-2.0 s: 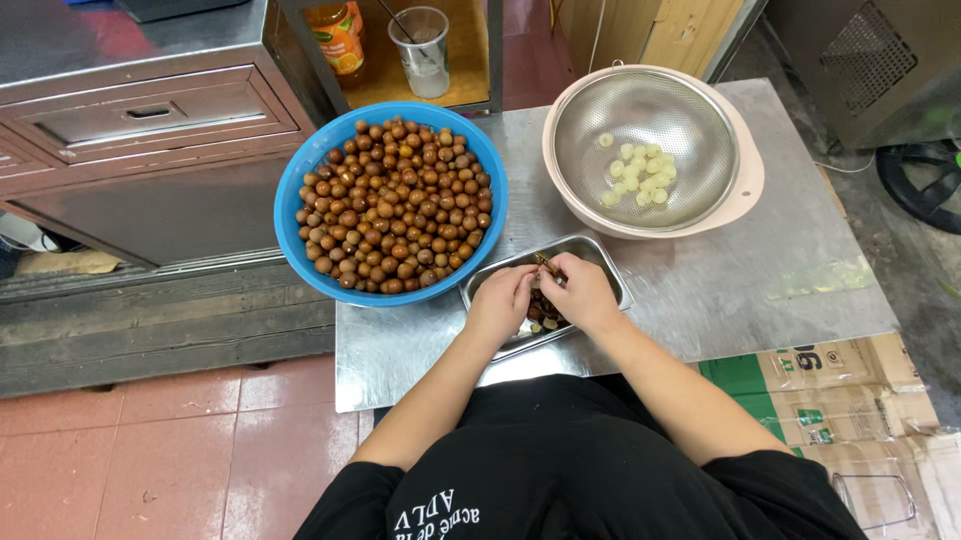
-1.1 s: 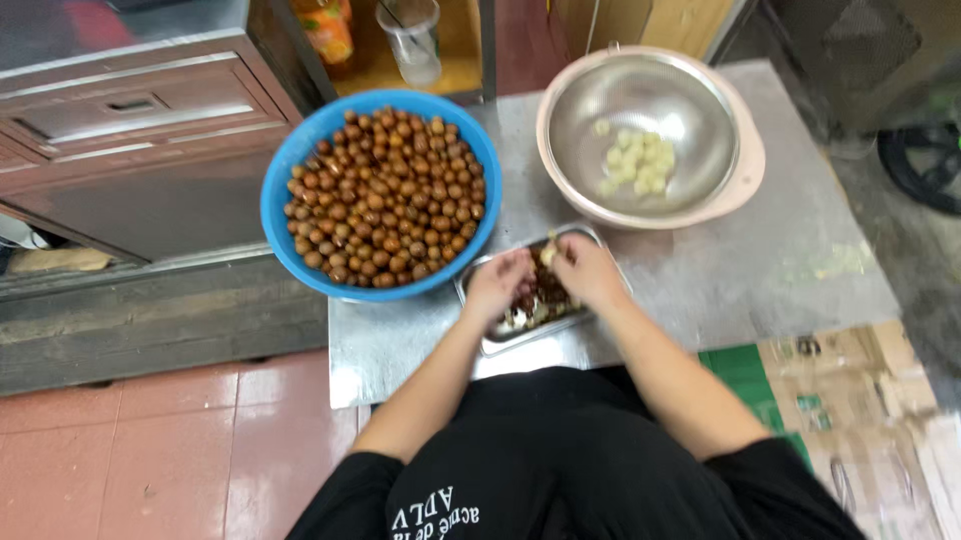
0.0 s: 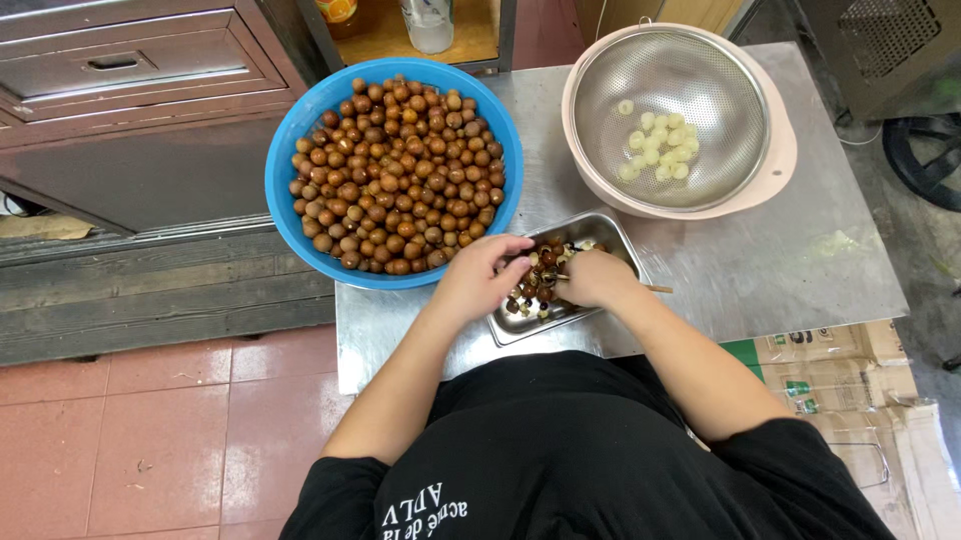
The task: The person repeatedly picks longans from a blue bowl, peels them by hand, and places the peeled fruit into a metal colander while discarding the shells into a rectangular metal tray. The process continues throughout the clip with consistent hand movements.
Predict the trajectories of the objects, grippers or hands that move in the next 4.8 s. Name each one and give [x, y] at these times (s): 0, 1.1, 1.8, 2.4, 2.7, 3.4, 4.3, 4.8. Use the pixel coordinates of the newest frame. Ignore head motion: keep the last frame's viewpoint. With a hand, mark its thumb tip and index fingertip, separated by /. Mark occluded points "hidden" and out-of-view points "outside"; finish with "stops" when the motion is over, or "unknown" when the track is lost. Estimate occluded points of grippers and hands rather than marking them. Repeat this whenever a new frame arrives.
thin wooden-handled pitting tool: [619, 283] [732, 130] [702, 248] [654, 254] [641, 251] [615, 267] [650, 242] [622, 246]
longan fruit: hidden hidden hidden hidden hidden [367, 102] [545, 219] [540, 232]
left hand: [531, 265]/[533, 243] [516, 270]/[520, 238] [439, 208]/[444, 130] [467, 103]/[465, 79] [459, 140]/[460, 134] [390, 104]/[371, 87] [533, 217]/[552, 210] [531, 222]/[544, 222]
right hand: [562, 291]/[574, 285] [695, 136]/[720, 111] [669, 258]/[684, 217] [645, 266]/[643, 234] [622, 261]/[619, 227] [621, 269]/[605, 252] [578, 244]/[550, 205] [569, 242]/[542, 216]

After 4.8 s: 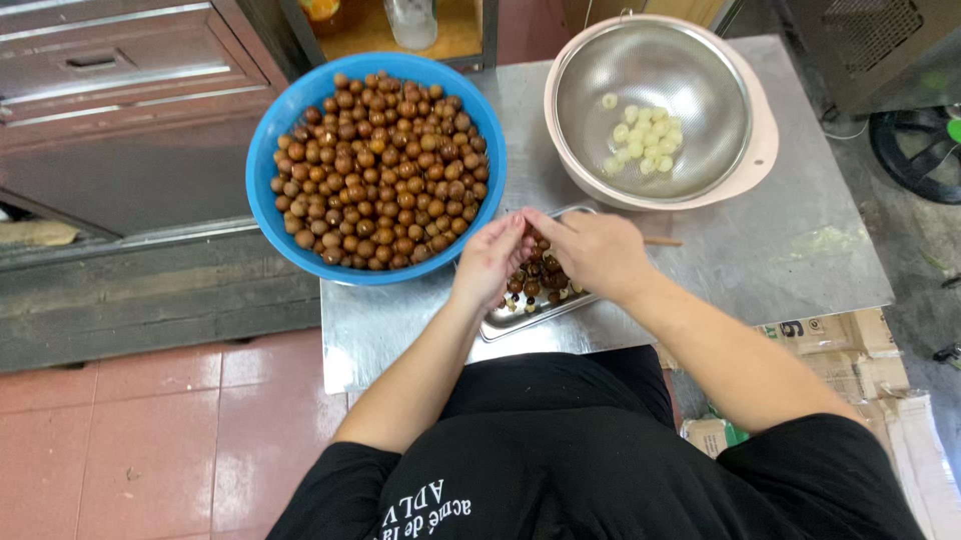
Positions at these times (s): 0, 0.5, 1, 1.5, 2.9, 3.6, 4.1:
thin wooden-handled pitting tool: [608, 240] [599, 271] [591, 272] [603, 276] [609, 247] [610, 268] [618, 252]
longan fruit: [527, 228] [532, 254] [521, 255] [531, 246] [536, 209] [540, 234] [546, 230]
left hand: [518, 218]/[532, 218] [529, 240]/[543, 249] [520, 259]/[529, 263] [530, 241]/[536, 229] [525, 217]/[530, 191] [536, 221]/[540, 236] [542, 227]/[543, 224]
right hand: [555, 237]/[527, 211] [547, 265]/[535, 244] [540, 263]/[529, 254] [554, 266]/[549, 243] [564, 228]/[558, 209] [552, 256]/[551, 245] [560, 240]/[558, 231]

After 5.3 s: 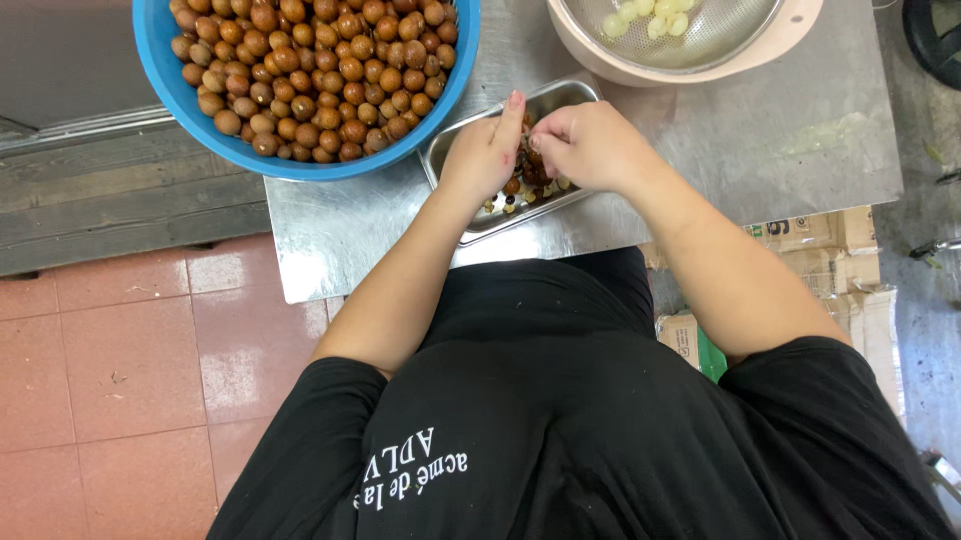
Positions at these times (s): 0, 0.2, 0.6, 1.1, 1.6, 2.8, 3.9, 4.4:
thin wooden-handled pitting tool: [578, 153] [579, 158] [577, 178] hidden hidden [551, 141] [602, 111] [619, 107]
longan fruit: hidden hidden hidden hidden hidden hidden outside [500, 70]
left hand: [517, 96]/[517, 153] [505, 97]/[518, 165] [504, 101]/[498, 164] [513, 143]/[516, 130] [506, 133]/[513, 129] [522, 129]/[532, 119] outside [482, 65]/[506, 57]
right hand: [538, 138]/[537, 150] [529, 144]/[533, 166] [526, 148]/[520, 165] [526, 147]/[528, 165] [524, 152]/[521, 167] [543, 143]/[525, 108] [589, 114]/[575, 92] [543, 104]/[519, 42]

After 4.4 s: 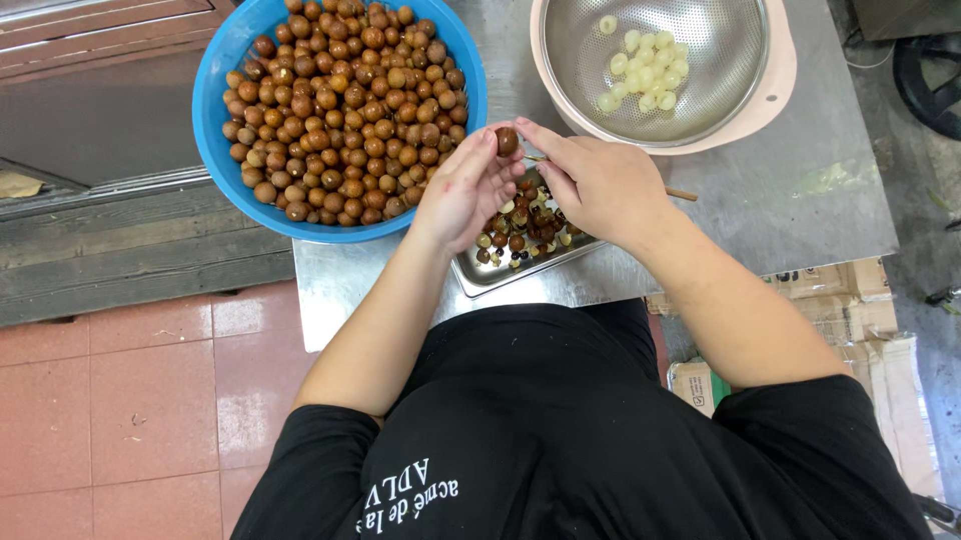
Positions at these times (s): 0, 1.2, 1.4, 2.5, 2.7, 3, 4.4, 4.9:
thin wooden-handled pitting tool: [613, 175] [584, 198] [579, 207] [560, 211] [570, 187] [576, 174] [595, 202] [609, 190]
longan fruit: [506, 141] [510, 185] [507, 190] [522, 181] [521, 147] [524, 149] [515, 172] [525, 170]
left hand: [489, 138]/[512, 130] [505, 167]/[517, 192] [505, 172]/[513, 201] [516, 178]/[522, 159] [513, 162]/[520, 134] [507, 157]/[520, 128] [508, 153]/[513, 172] [516, 171]/[520, 163]
right hand: [544, 173]/[521, 121] [524, 190]/[512, 173] [521, 197]/[509, 182] [545, 209]/[543, 203] [563, 187]/[558, 176] [567, 176]/[563, 160] [531, 187]/[529, 182] [545, 180]/[546, 175]

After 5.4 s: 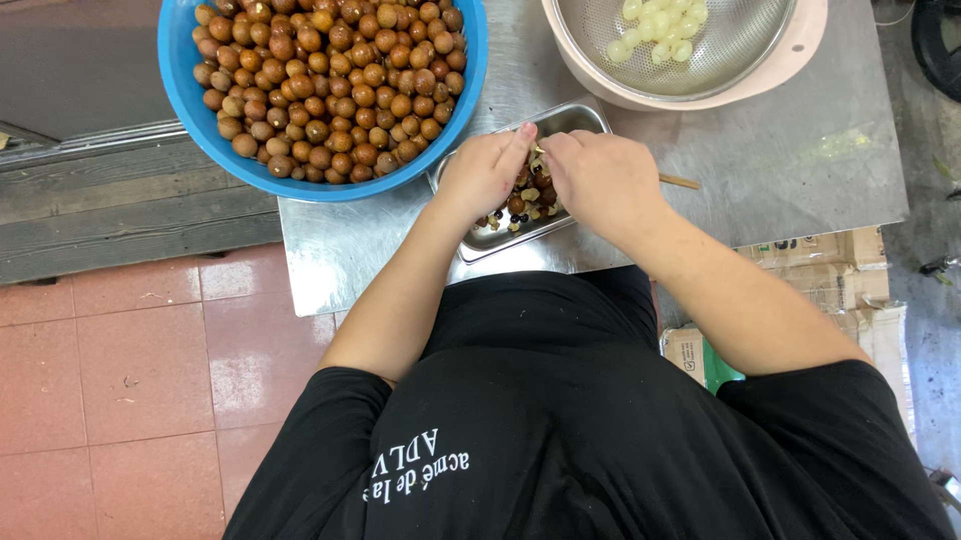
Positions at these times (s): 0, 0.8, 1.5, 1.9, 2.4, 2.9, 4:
thin wooden-handled pitting tool: [619, 166] [579, 161] [567, 141] [574, 142] [617, 99] [666, 50] [613, 155]
longan fruit: [532, 145] [520, 170] [532, 152] [527, 113] [556, 105] outside hidden
left hand: [524, 126]/[519, 169] [517, 161]/[522, 172] [521, 149]/[529, 138] [519, 123]/[519, 101] [533, 144]/[531, 119] [423, 87]/[447, 68] [516, 136]/[524, 106]
right hand: [548, 161]/[552, 155] [546, 169]/[544, 177] [548, 142]/[552, 138] [557, 141]/[562, 130] [572, 120]/[559, 78] [662, 56]/[667, 13] [550, 145]/[526, 115]

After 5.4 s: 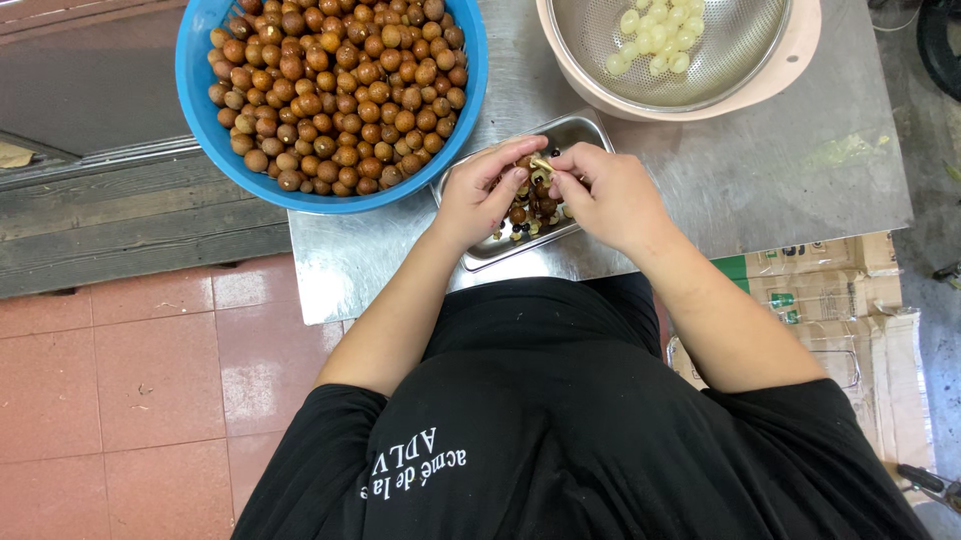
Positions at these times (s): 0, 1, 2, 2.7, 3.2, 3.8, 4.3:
thin wooden-handled pitting tool: [568, 177] [567, 192] [584, 219] [556, 155] [568, 145] [564, 147] hidden
longan fruit: [526, 162] [529, 169] [517, 181] [527, 164] [527, 154] [535, 159] [538, 160]
left hand: [521, 172]/[537, 143] [523, 168]/[522, 166] [513, 150]/[520, 197] [520, 171]/[525, 156] [513, 156]/[520, 141] [538, 174]/[539, 142] [538, 171]/[543, 143]
right hand: [557, 175]/[551, 168] [539, 181]/[544, 180] [529, 189]/[530, 205] [542, 165]/[540, 156] [548, 149]/[548, 145] [551, 157]/[543, 163] [556, 177]/[534, 143]

